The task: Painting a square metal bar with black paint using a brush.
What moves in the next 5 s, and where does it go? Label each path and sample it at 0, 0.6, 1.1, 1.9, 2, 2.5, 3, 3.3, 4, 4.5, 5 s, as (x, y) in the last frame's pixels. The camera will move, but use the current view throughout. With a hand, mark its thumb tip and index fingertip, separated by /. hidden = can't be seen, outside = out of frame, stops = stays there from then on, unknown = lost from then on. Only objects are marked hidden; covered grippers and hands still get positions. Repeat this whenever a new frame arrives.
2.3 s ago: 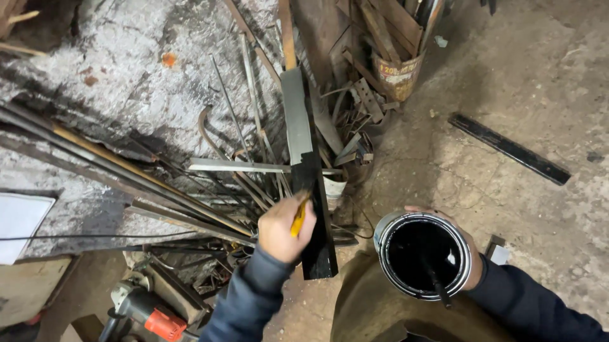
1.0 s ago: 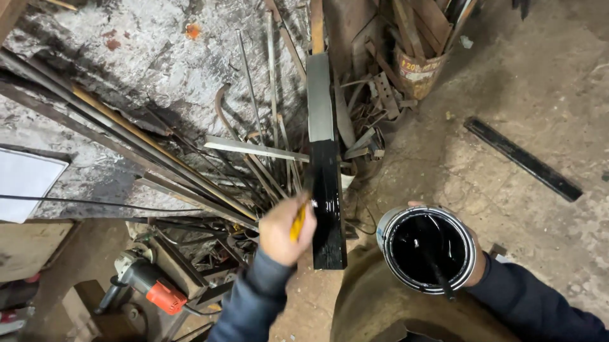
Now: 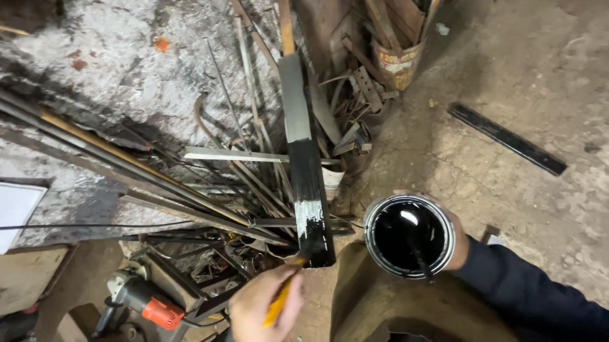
yellow-handled paintbrush: (290, 278) (372, 256) (376, 236) (292, 247) (278, 233) (278, 156) (289, 175) (283, 158) (279, 168) (290, 157) (293, 178)
open can of black paint: (410, 237) (391, 245) (394, 245) (388, 225) (386, 223) (414, 231) (419, 235) stops
left hand: (296, 274)/(292, 267) (379, 264)/(369, 252) (384, 238)/(373, 228) (264, 252)/(270, 250) (245, 237)/(258, 238) (279, 160)/(274, 152) (292, 176)/(287, 169) (288, 165)/(283, 157) (284, 167)/(279, 159) (295, 160)/(289, 151) (300, 168)/(295, 162)
right hand: (407, 239)/(400, 197) (387, 265)/(396, 202) (389, 265)/(391, 207) (389, 253)/(394, 190) (389, 251)/(390, 190) (408, 257)/(414, 203) (417, 242)/(413, 207) (410, 252)/(407, 205) (411, 246)/(409, 206) (410, 250)/(408, 197) (412, 241)/(406, 199)

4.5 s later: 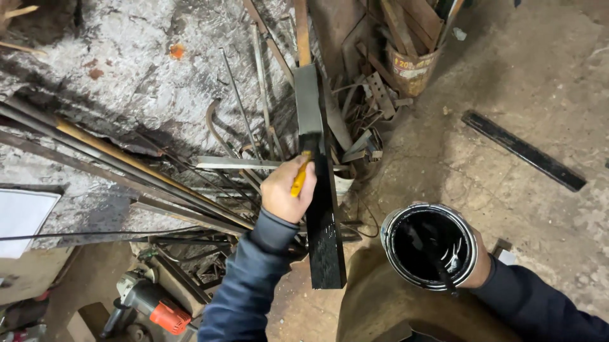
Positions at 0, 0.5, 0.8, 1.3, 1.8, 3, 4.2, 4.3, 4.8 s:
yellow-handled paintbrush: (304, 166) (306, 187) (303, 174) (302, 199) (302, 246) (376, 280) (387, 264) (372, 269) (328, 275)
open can of black paint: (429, 246) (431, 248) (431, 250) (433, 251) (432, 249) (404, 257) (413, 255) (418, 241) (393, 184)
left hand: (309, 170)/(303, 160) (314, 178)/(308, 171) (310, 166)/(304, 158) (312, 190)/(308, 184) (308, 232)/(305, 230) (388, 286)/(375, 274) (400, 260)/(385, 253) (388, 266)/(371, 261) (309, 283)/(318, 283)
right hand: (423, 265)/(422, 210) (425, 255)/(419, 211) (427, 254)/(419, 211) (432, 250)/(420, 215) (439, 237)/(417, 214) (399, 280)/(409, 215) (406, 277)/(407, 217) (416, 260)/(413, 212) (390, 197)/(371, 178)

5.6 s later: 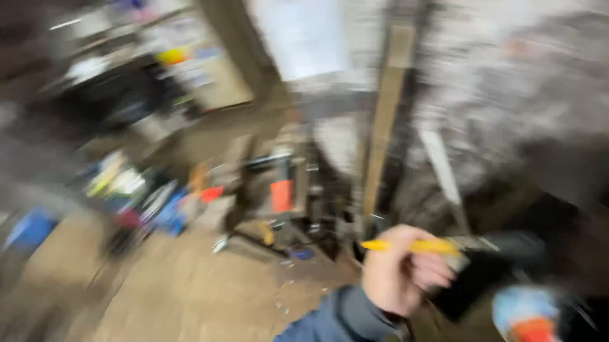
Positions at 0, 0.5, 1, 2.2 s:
yellow-handled paintbrush: (447, 247) (513, 204) (492, 216) (507, 215)
open can of black paint: (535, 317) outside outside outside
left hand: (403, 232)/(428, 242) (507, 206)/(507, 198) (505, 217)/(505, 209) (522, 215)/(522, 208)
right hand: (511, 316)/(514, 290) outside outside outside

